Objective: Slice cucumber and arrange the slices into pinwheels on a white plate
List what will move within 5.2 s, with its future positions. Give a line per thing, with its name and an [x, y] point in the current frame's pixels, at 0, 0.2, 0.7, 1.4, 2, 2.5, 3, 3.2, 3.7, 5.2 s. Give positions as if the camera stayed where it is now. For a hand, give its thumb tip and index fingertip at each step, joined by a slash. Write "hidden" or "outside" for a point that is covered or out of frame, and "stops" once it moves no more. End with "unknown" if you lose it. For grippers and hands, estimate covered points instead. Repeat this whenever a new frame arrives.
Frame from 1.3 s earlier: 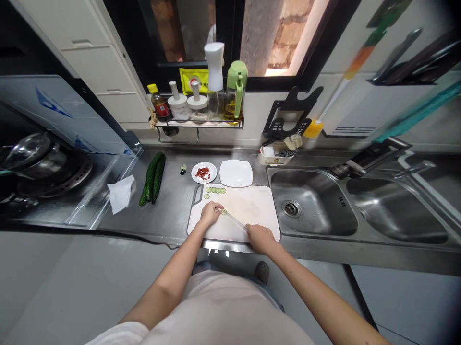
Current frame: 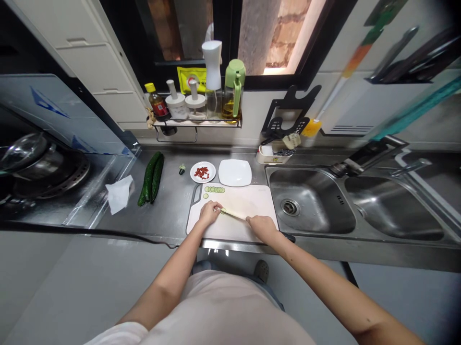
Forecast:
kitchen knife: [243, 220] [244, 222] [251, 218] [251, 215] [251, 215] [251, 215] [251, 215] [251, 215] [251, 216] [242, 228]
cucumber slice: [223, 210] [224, 211] [223, 210] [222, 210] [206, 197] [206, 197] hidden hidden hidden hidden
cucumber slice: [223, 190] [223, 190] [223, 190] [223, 190] [223, 190] [223, 190] [223, 190] [223, 189] [223, 190] [223, 210]
left hand: [219, 210]/[221, 208] [219, 210]/[221, 208] [220, 210]/[221, 207] [222, 209]/[221, 209] [203, 198]/[204, 196] [202, 198]/[204, 196] [220, 191]/[222, 188] [222, 190]/[226, 187] [223, 191]/[223, 191] [220, 208]/[217, 209]
right hand: [255, 223]/[251, 223] [256, 225]/[252, 225] [257, 225]/[256, 222] [256, 224]/[255, 221] [256, 224]/[255, 222] [255, 223]/[255, 222] [255, 224]/[254, 222] [255, 224]/[254, 223] [255, 224]/[255, 222] [249, 234]/[249, 235]

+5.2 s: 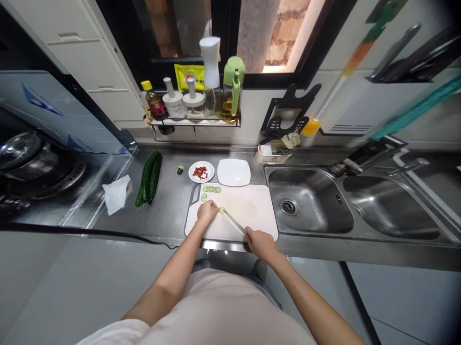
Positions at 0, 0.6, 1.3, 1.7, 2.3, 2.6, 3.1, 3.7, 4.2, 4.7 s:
kitchen knife: [241, 228] [240, 227] [238, 225] [240, 227] [238, 221] [239, 219] [239, 220] [243, 225] [249, 217] [251, 213]
right hand: [247, 235]/[247, 235] [247, 233]/[245, 231] [246, 232]/[245, 231] [247, 234]/[246, 232] [251, 227]/[245, 225] [250, 223]/[246, 222] [250, 225]/[246, 224] [250, 231]/[248, 229] [253, 224]/[253, 222] [255, 221]/[255, 220]

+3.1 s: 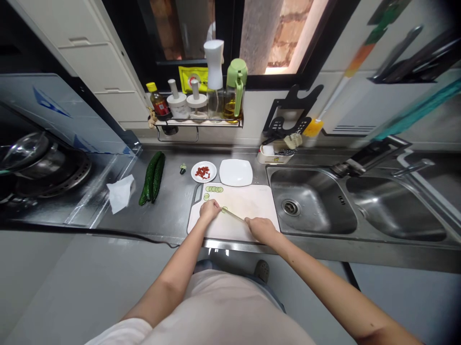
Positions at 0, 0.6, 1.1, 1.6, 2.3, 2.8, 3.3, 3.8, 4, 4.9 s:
kitchen knife: [242, 219] [245, 225] [252, 217] [253, 213] [252, 213] [251, 212] [251, 213] [251, 214] [251, 214] [249, 217]
cucumber slice: [225, 209] [225, 209] [224, 209] [225, 208] [212, 203] [206, 198] hidden hidden hidden hidden
cucumber slice: [220, 190] [220, 190] [220, 190] [220, 190] [220, 190] [220, 190] [220, 190] [221, 190] [221, 191] [223, 207]
left hand: [222, 208]/[218, 208] [221, 208]/[218, 208] [220, 208]/[218, 208] [223, 210]/[223, 208] [214, 204]/[211, 205] [203, 200]/[204, 199] [211, 195]/[212, 193] [219, 191]/[221, 188] [219, 191]/[221, 189] [218, 206]/[221, 202]
right hand: [253, 225]/[248, 224] [253, 230]/[251, 229] [255, 224]/[256, 222] [258, 221]/[258, 220] [256, 222]/[255, 220] [256, 222]/[255, 219] [256, 222]/[255, 220] [256, 223]/[254, 220] [256, 223]/[254, 220] [253, 224]/[253, 223]

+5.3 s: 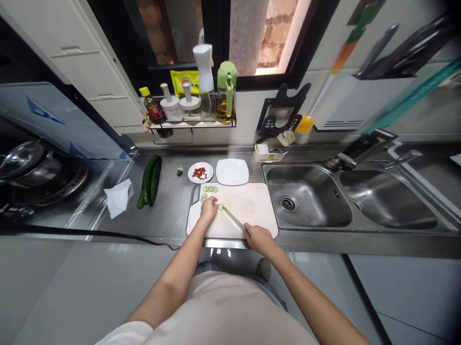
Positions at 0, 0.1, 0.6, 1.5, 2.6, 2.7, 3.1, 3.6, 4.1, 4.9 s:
kitchen knife: [240, 225] [239, 225] [239, 225] [237, 224] [237, 224] [238, 225] [236, 221] [236, 217] [237, 217] [250, 217]
right hand: [245, 230]/[246, 231] [245, 230]/[246, 231] [245, 231]/[246, 232] [244, 230]/[243, 230] [244, 230]/[242, 229] [245, 231]/[243, 230] [245, 230]/[241, 226] [246, 223]/[242, 222] [247, 222]/[242, 221] [254, 224]/[253, 223]

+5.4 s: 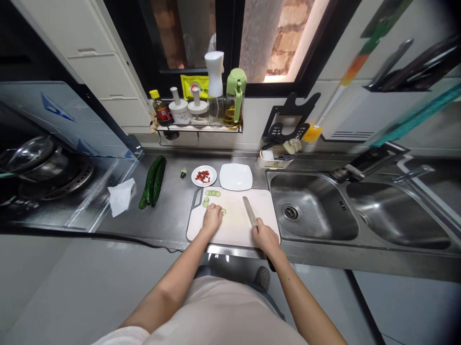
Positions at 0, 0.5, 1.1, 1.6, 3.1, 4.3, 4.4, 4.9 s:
kitchen knife: [253, 218] [251, 218] [251, 217] [252, 218] [251, 219] [241, 230] stops
cucumber slice: [223, 212] [223, 212] [206, 206] hidden hidden hidden hidden hidden
cucumber slice: [218, 194] [218, 194] [218, 194] [218, 194] [224, 209] stops
left hand: [221, 211]/[222, 210] [222, 211]/[223, 212] [203, 207]/[204, 205] [206, 203]/[207, 201] [223, 207]/[224, 206] [224, 211]/[223, 208] stops
right hand: [256, 228]/[255, 225] [256, 228]/[255, 225] [255, 227]/[254, 225] [256, 227]/[254, 225] [255, 228]/[254, 225] [247, 236]/[247, 237] stops

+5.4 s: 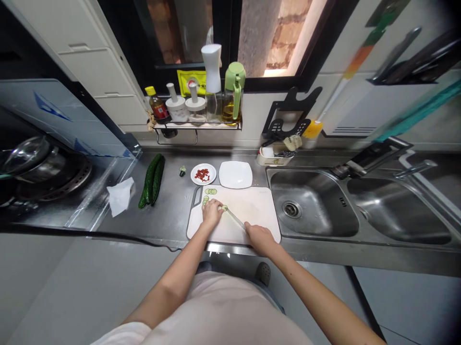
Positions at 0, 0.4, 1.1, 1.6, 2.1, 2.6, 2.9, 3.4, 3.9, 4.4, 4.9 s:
kitchen knife: [241, 223] [239, 221] [241, 222] [240, 221] [240, 218] [240, 219] [242, 221] [250, 226] [252, 215] stops
cucumber slice: [225, 208] [225, 208] [225, 207] [225, 208] [225, 207] [225, 207] [225, 207] [225, 208] [225, 207] [226, 209] [215, 212]
left hand: [223, 209]/[223, 207] [222, 209]/[223, 206] [222, 209]/[222, 206] [222, 209]/[222, 206] [222, 209]/[222, 206] [222, 209]/[223, 206] [223, 209]/[223, 207] [222, 209]/[224, 207] [224, 209]/[224, 205] [225, 208]/[225, 208] [216, 212]/[214, 213]
right hand: [250, 231]/[247, 230] [250, 229]/[245, 227] [250, 230]/[247, 228] [250, 227]/[245, 225] [250, 222]/[246, 221] [250, 221]/[247, 221] [254, 226]/[249, 224] [257, 231]/[257, 232] [255, 222]/[255, 222] stops

